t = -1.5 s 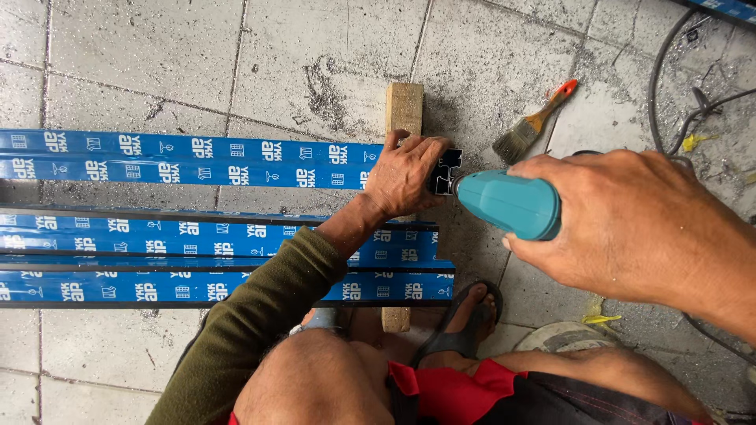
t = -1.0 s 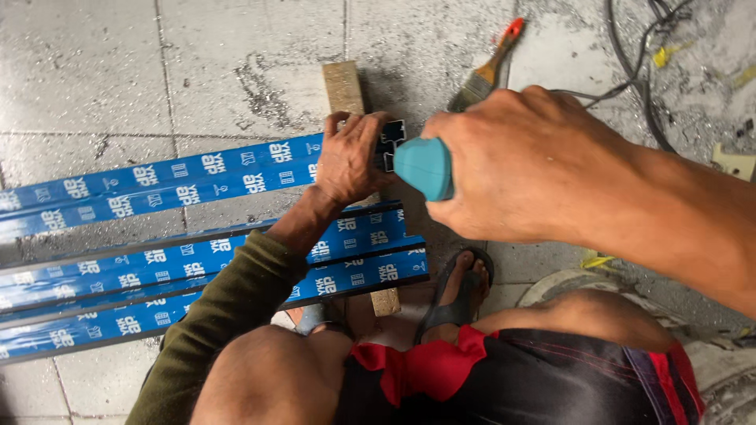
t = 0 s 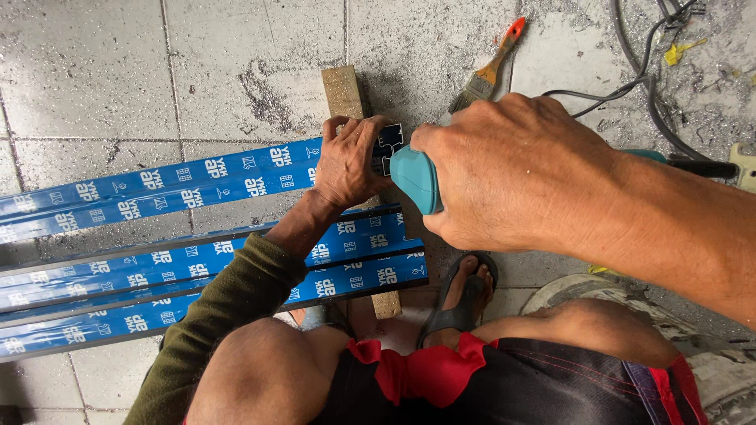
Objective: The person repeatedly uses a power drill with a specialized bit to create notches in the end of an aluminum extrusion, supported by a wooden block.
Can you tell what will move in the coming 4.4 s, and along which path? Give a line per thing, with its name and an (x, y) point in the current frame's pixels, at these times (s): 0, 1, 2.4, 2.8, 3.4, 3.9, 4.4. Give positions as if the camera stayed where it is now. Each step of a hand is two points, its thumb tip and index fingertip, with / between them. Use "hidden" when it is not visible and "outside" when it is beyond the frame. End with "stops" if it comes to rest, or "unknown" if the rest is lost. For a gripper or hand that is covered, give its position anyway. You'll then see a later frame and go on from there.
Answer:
teal Makita power drill: (418, 178) (425, 183) (452, 149) (424, 140) (393, 140) (395, 143) (397, 149)
long blue-taped aluminum extrusion: (195, 183) (186, 186) (176, 187) (182, 184) (181, 185) (183, 188) (188, 190)
right hand: (442, 214)/(445, 179) (483, 199)/(465, 163) (461, 175)/(437, 127) (428, 173)/(412, 129) (398, 163)/(402, 128) (406, 173)/(407, 128) (406, 177)/(406, 128)

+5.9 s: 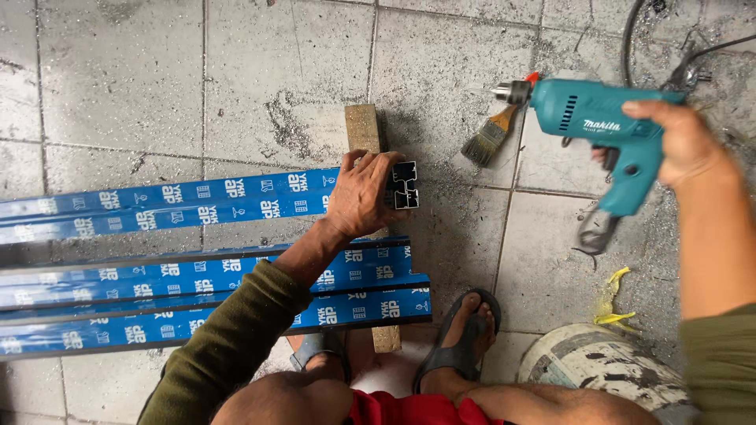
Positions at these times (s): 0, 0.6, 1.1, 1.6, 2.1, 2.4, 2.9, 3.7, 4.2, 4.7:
teal Makita power drill: (594, 122) (558, 146) (531, 149) stops
short aluminum profile offcut: (404, 185) (406, 223) hidden hidden hidden hidden hidden (419, 228) stops
long blue-taped aluminum extrusion: (207, 202) (173, 198) (173, 198) (129, 181) (139, 181) (120, 235) (92, 287) (250, 278) (234, 276) (232, 277)
left hand: (411, 218)/(401, 166) (418, 270)/(405, 205) (456, 243)/(428, 212) (233, 237)/(190, 162) (193, 214)/(157, 195) (173, 270)/(153, 259) (195, 282)/(170, 271) (240, 362)/(239, 267) (254, 355)/(266, 270) (253, 357)/(270, 272)
right hand: (627, 115)/(599, 108) (590, 146)/(600, 171) (416, 209)/(411, 154) (412, 196)/(405, 145) (452, 141)/(440, 174) (461, 184)/(453, 217) (446, 217)/(440, 263) (426, 255)/(408, 237) (429, 252)/(411, 233) (421, 250)/(412, 229)

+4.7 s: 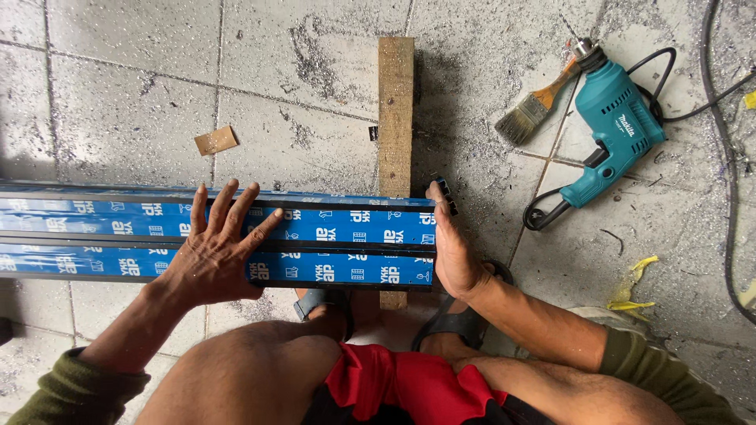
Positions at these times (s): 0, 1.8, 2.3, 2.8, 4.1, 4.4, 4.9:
short aluminum profile offcut: (442, 192) (442, 192) (442, 192) (442, 192) (442, 192) (446, 188) (464, 112)
long blue-taped aluminum extrusion: (242, 218) (170, 207) stops
long black aluminum extrusion: outside outside (229, 15) (171, 76) (215, 112) (220, 100) (213, 89)
left hand: (259, 299)/(283, 216) (296, 194)/(233, 111) (143, 7)/(209, 36) outside/(22, 85) (305, 170)/(295, 85) (344, 142)/(336, 80) (385, 154)/(383, 57)

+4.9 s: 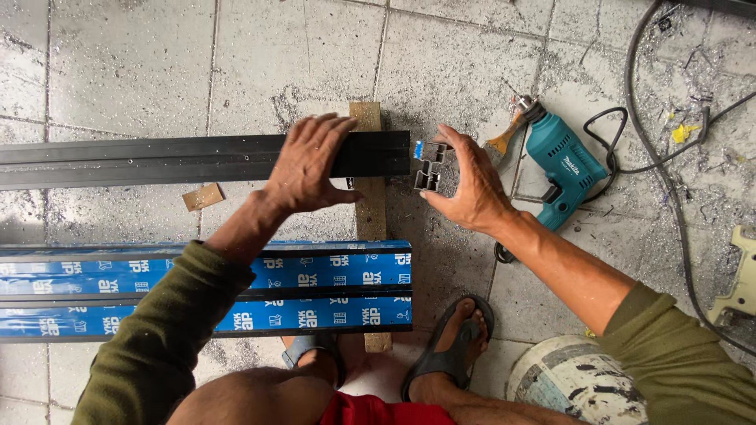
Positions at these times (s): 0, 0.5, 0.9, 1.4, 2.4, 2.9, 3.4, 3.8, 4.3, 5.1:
short aluminum profile offcut: (430, 166) (397, 156) (403, 157) (403, 155) (393, 153) stops
long black aluminum extrusion: (207, 159) (213, 150) (221, 148) (221, 150) (247, 141) (288, 114) (303, 97) stops
left hand: (364, 205)/(356, 125) (389, 193)/(395, 117) (401, 196)/(397, 120) (410, 192)/(406, 134) (395, 186)/(401, 117) (404, 180)/(400, 117) (405, 177)/(403, 122) (406, 177)/(404, 125) (401, 177)/(402, 125) (408, 176)/(404, 126)
right hand: (426, 198)/(442, 131) (408, 193)/(425, 111) (409, 196)/(426, 118) (429, 128)/(424, 163) (464, 190)/(473, 192) (610, 163)/(635, 170) (600, 167)/(609, 167) stops

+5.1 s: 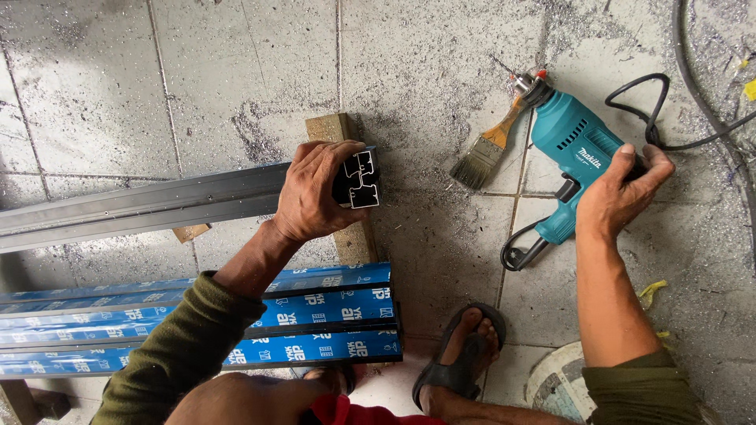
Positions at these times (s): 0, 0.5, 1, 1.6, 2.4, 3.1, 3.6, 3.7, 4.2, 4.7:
teal Makita power drill: (575, 144) (576, 144) (576, 145) (576, 150) (607, 146) (471, 214) (358, 211) (349, 212) (344, 205) (334, 204)
long black aluminum extrusion: (187, 201) (186, 201) (183, 203) (185, 207) (173, 215) (136, 229) (138, 226) stops
left hand: (377, 210)/(362, 155) (378, 210)/(363, 156) (371, 208)/(363, 156) (376, 214)/(362, 159) stops
right hand: (632, 158)/(644, 156) (631, 159)/(644, 156) (633, 157)/(638, 159) (616, 150)/(617, 148) (660, 160)/(663, 146) (474, 277)/(489, 167) (374, 277)/(386, 181) (365, 281)/(377, 188) (354, 270)/(356, 166) (343, 270)/(352, 174)

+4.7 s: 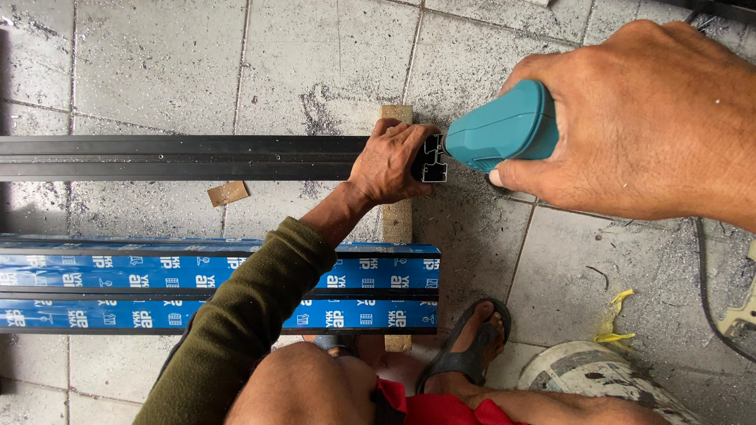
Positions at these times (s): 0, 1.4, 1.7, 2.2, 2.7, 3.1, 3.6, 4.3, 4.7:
teal Makita power drill: (503, 129) (458, 146) (454, 150) (453, 152) (454, 153) (463, 148) (495, 163) (493, 173) (487, 176)
long black aluminum extrusion: (219, 158) (273, 163) (277, 165) (276, 164) (267, 163) (259, 162) stops
left hand: (433, 189)/(436, 143) (427, 179)/(416, 126) (419, 189)/(415, 135) (426, 190)/(418, 137) (427, 180)/(421, 146) (427, 175)/(411, 174) (424, 179)/(415, 168) (420, 174)/(418, 145) (401, 151)/(397, 135)
right hand: (503, 179)/(508, 114) (495, 174)/(481, 142) (488, 178)/(476, 142) (486, 183)/(479, 142) (495, 183)/(481, 149) (504, 176)/(490, 147) (557, 195)/(547, 173) (554, 204)/(538, 198) (546, 204)/(536, 186)

